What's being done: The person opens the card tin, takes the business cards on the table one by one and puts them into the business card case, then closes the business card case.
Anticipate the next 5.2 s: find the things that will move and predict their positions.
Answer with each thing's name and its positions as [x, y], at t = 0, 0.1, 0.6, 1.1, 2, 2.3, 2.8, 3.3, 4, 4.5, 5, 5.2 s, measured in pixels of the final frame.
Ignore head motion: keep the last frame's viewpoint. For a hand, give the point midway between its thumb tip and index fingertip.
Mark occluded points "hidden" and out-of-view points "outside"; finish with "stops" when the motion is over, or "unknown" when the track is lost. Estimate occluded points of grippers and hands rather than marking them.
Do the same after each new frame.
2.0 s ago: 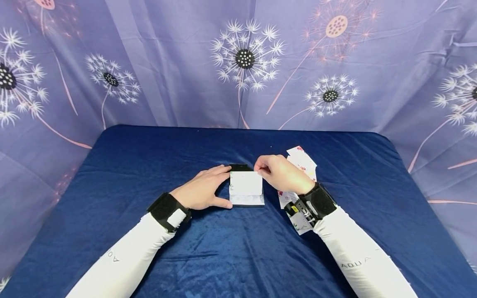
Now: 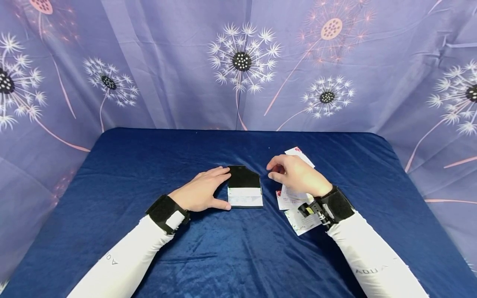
business card with red flowers: [300, 155] [300, 155] [300, 155] [298, 159] [297, 157] [296, 157] [293, 155] [284, 156] [268, 163] [257, 168] [247, 174] [246, 176]
right hand: [273, 174] [277, 171] [298, 159] [307, 161] [309, 160] [312, 157] [308, 153] [298, 153] [282, 158] [270, 161] [260, 166] [258, 168]

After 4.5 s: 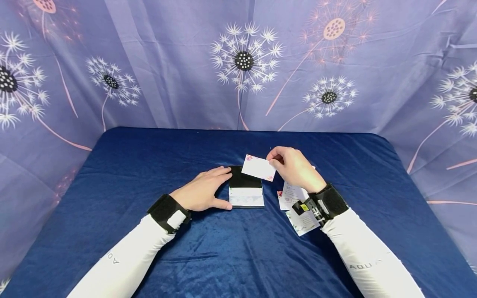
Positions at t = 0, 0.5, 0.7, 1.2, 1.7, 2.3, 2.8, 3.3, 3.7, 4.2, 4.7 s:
business card with red flowers: [259, 168] [249, 173] [248, 176] [246, 183] [246, 187] [245, 191] stops
right hand: [272, 161] [262, 166] [259, 168] [256, 173] [256, 178] [255, 184] [255, 187] [255, 186] [263, 179] [283, 169] [300, 165]

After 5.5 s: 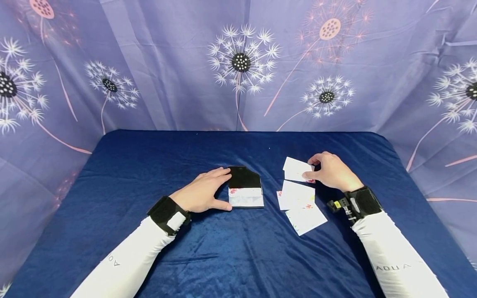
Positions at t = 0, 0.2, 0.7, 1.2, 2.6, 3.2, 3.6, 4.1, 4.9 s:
white business card with yellow mark: [298, 169] [299, 168] [299, 166] [297, 166] [276, 163] [261, 168] [252, 173] [246, 179] [245, 188]
right hand: [309, 170] [309, 170] [310, 168] [312, 162] [291, 157] [276, 161] [266, 165] [260, 170] [258, 180]

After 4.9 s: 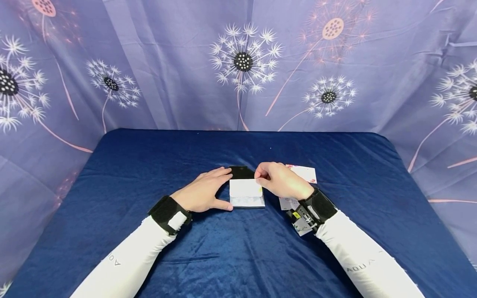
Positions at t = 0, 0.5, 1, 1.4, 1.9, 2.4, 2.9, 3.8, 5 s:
right hand: [259, 180] [260, 187] [260, 190] [264, 184] [282, 174] [301, 169] [311, 173] [316, 171] [309, 161]

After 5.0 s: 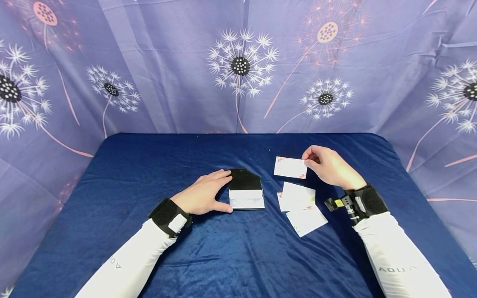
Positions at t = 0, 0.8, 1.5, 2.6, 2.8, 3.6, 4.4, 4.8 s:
business card with red flowers: [291, 167] [273, 167] [256, 173] [246, 183] [245, 184] [246, 192] stops
right hand: [307, 162] [290, 160] [272, 164] [261, 174] [260, 174] [261, 185] [260, 191] [260, 191]

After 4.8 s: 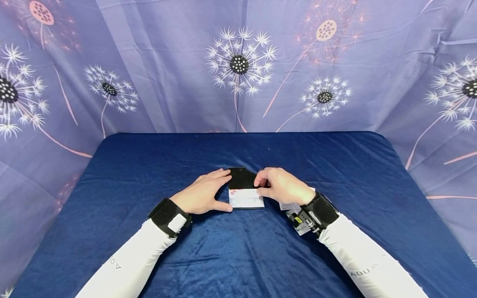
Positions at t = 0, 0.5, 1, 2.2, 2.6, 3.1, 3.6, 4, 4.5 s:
white business card with yellow mark: [293, 195] [293, 195] [293, 195] [300, 193] [299, 194] [297, 191] [290, 185] [280, 179] [266, 174]
right hand: [259, 190] [276, 180] [299, 179] [312, 194] [314, 188] [313, 184] [307, 177] [297, 171] [283, 166]

